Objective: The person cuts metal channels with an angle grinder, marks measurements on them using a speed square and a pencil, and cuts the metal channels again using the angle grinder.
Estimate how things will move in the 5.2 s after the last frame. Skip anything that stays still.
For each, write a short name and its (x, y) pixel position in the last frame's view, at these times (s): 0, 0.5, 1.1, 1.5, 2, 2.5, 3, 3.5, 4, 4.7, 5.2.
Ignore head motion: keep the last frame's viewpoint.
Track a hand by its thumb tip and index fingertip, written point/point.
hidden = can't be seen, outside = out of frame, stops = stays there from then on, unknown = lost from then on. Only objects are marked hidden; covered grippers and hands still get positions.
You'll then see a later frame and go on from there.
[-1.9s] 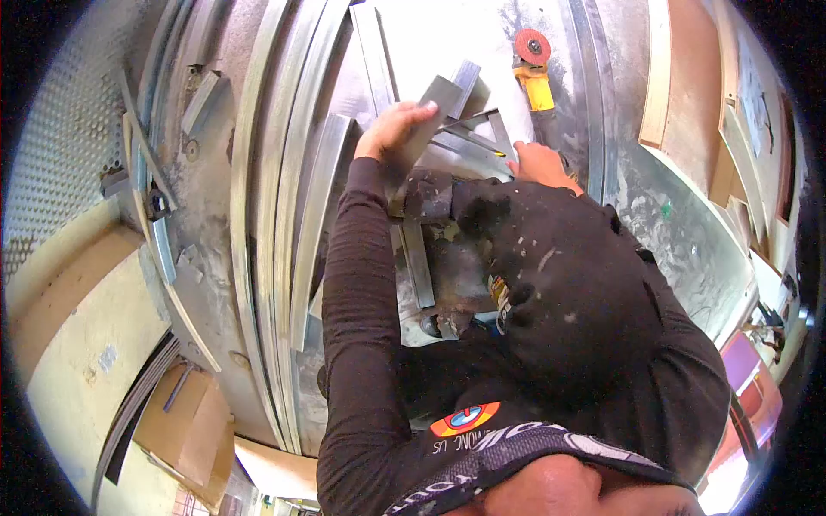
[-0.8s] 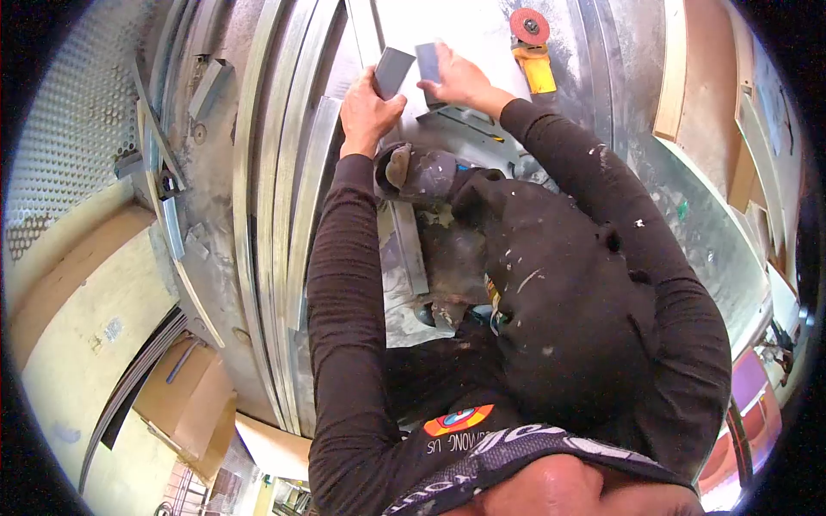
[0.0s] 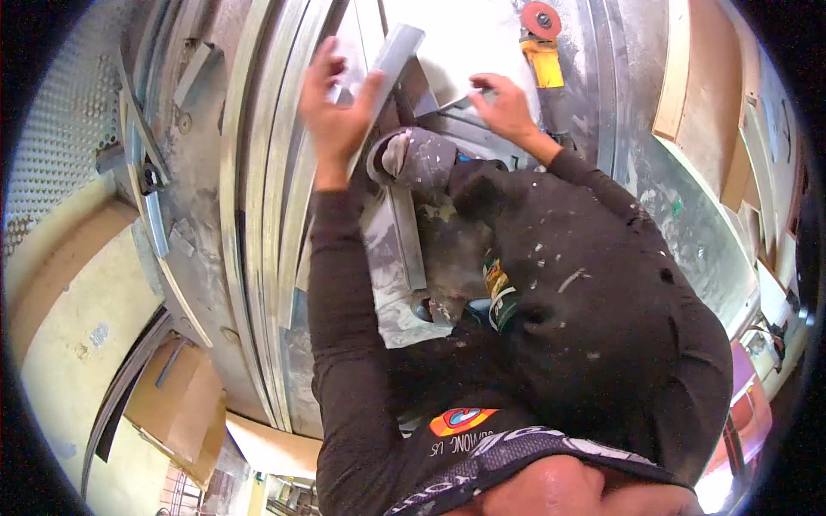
long metal channel: (370, 101) (336, 156) stops
right hand: (471, 94)/(473, 79) (644, 44)/(634, 4) unknown

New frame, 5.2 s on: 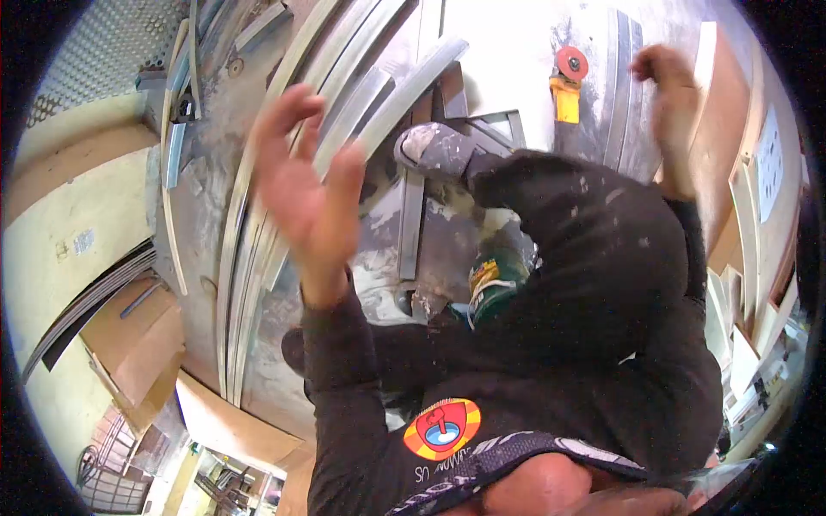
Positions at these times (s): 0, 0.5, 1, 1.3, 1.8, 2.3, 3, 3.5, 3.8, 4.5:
long metal channel: (376, 130) (386, 121) (412, 103) (405, 96) (400, 92) (404, 90) (404, 90) (403, 110) (407, 109) (413, 107)
short metal channel piece: (452, 89) (451, 89) (471, 96) stops
yellow angle grinder: (567, 110) (567, 110) (565, 107) (565, 112) (565, 103) (547, 92) (548, 92) (575, 106) (573, 112) (568, 104)
left hand: (356, 142)/(296, 91) (386, 146)/(367, 119) (403, 133)/(389, 98) (397, 117)/(391, 79) (438, 109)/(429, 73) (559, 156)/(552, 138) (551, 151)/(536, 119) (380, 141)/(370, 119) (382, 139)/(378, 119) (388, 132)/(393, 106)
right hand: (655, 52)/(641, 52) (444, 104)/(469, 85) (551, 113)/(574, 100) (552, 126)/(570, 112) (549, 121)/(557, 111) (581, 71)/(531, 68) (537, 77)/(539, 70) (559, 104)/(573, 65) (561, 115)/(565, 70) (558, 107)/(559, 79)

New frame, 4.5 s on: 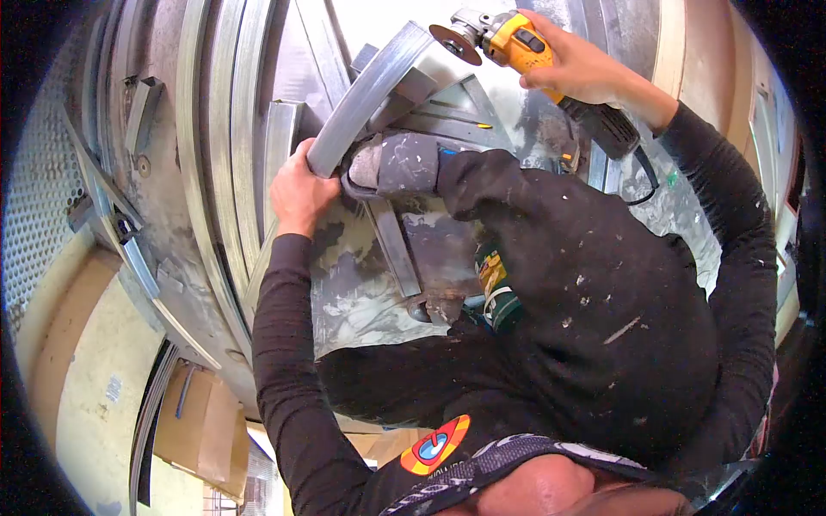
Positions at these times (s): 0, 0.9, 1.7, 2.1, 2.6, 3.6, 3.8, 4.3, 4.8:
right hand: (530, 76)/(518, 29) (532, 79)/(521, 29) (530, 79)/(523, 24) (524, 71)/(519, 15) (522, 67)/(516, 11) stops

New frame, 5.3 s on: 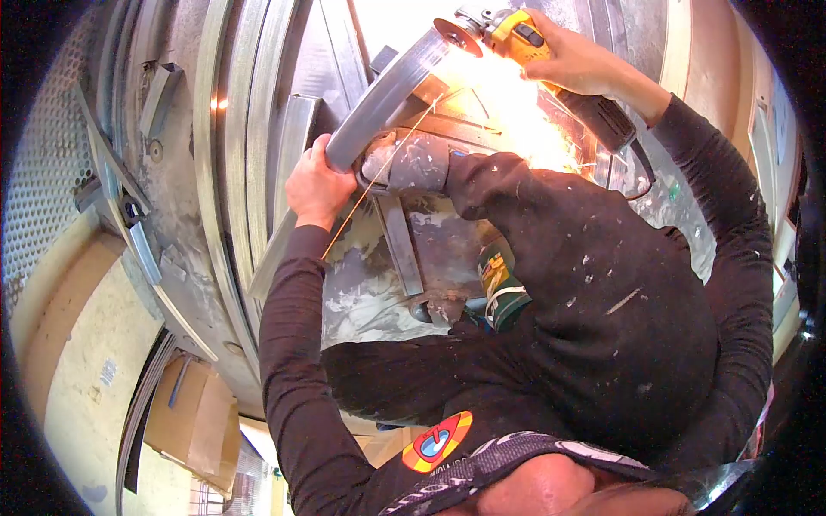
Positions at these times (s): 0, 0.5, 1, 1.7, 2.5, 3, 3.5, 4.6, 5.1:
right hand: (532, 71)/(524, 25) (530, 70)/(530, 29) (528, 72)/(522, 26) (527, 69)/(515, 15) (526, 66)/(524, 15) (523, 69)/(537, 19) (526, 68)/(522, 11) (516, 68)/(513, 14) (518, 65)/(522, 8)

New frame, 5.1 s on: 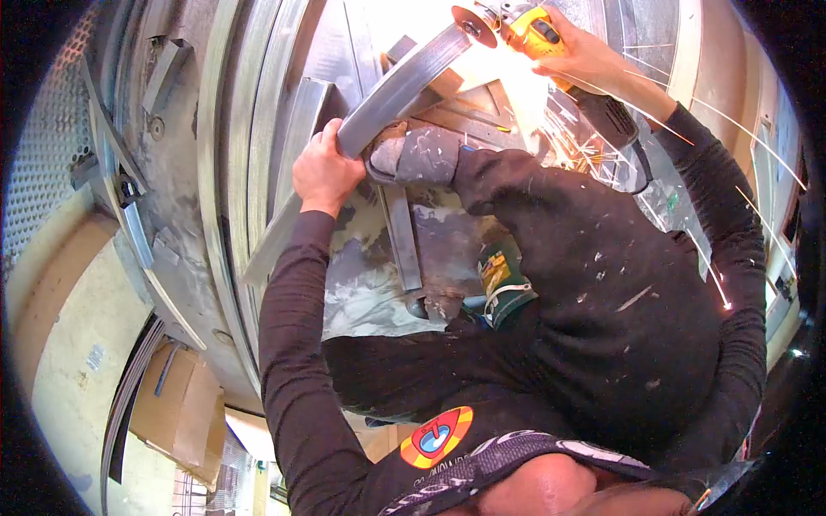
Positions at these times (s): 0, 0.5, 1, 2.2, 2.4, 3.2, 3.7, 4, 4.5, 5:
long metal channel: (366, 121) (364, 121) (348, 127) (359, 127) stops
yellow angle grinder: (551, 53) (549, 52) (559, 55) (559, 71) (554, 62) (554, 61) (555, 62) (554, 62) (551, 58) (548, 55)
left hand: (349, 148)/(340, 120) (347, 149)/(337, 119) (333, 154)/(318, 121) (344, 159)/(333, 127) stops
right hand: (539, 65)/(545, 11) (538, 62)/(543, 17) (544, 64)/(544, 24) (548, 86)/(544, 25) (538, 74)/(532, 10) (536, 78)/(552, 3) (538, 77)/(551, 25) (541, 71)/(552, 11) (538, 70)/(552, 10) (532, 69)/(542, 10)

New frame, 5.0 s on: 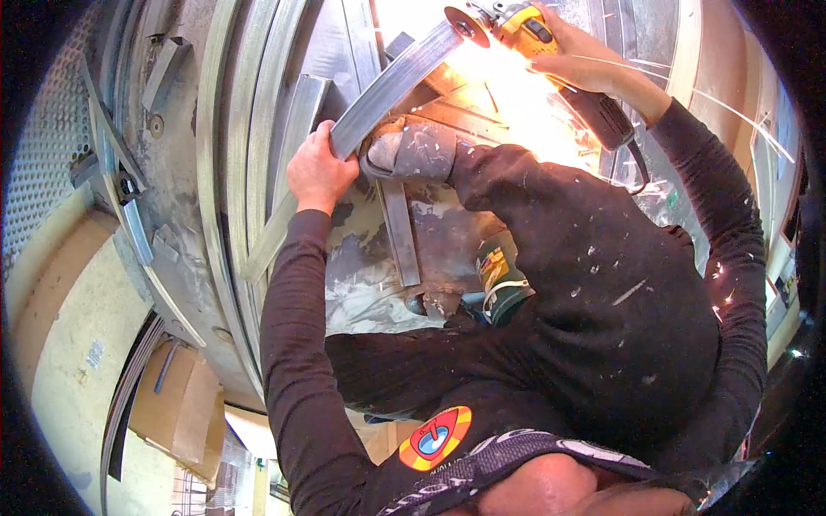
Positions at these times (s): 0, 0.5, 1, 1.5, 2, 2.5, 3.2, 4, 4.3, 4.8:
right hand: (528, 64)/(539, 7) (530, 60)/(539, 3) (529, 59)/(532, 2) (534, 67)/(534, 25) (533, 59)/(527, 11) (536, 63)/(536, 19) (530, 50)/outside (539, 70)/(541, 21) (539, 71)/(535, 25) (527, 60)/(544, 5)

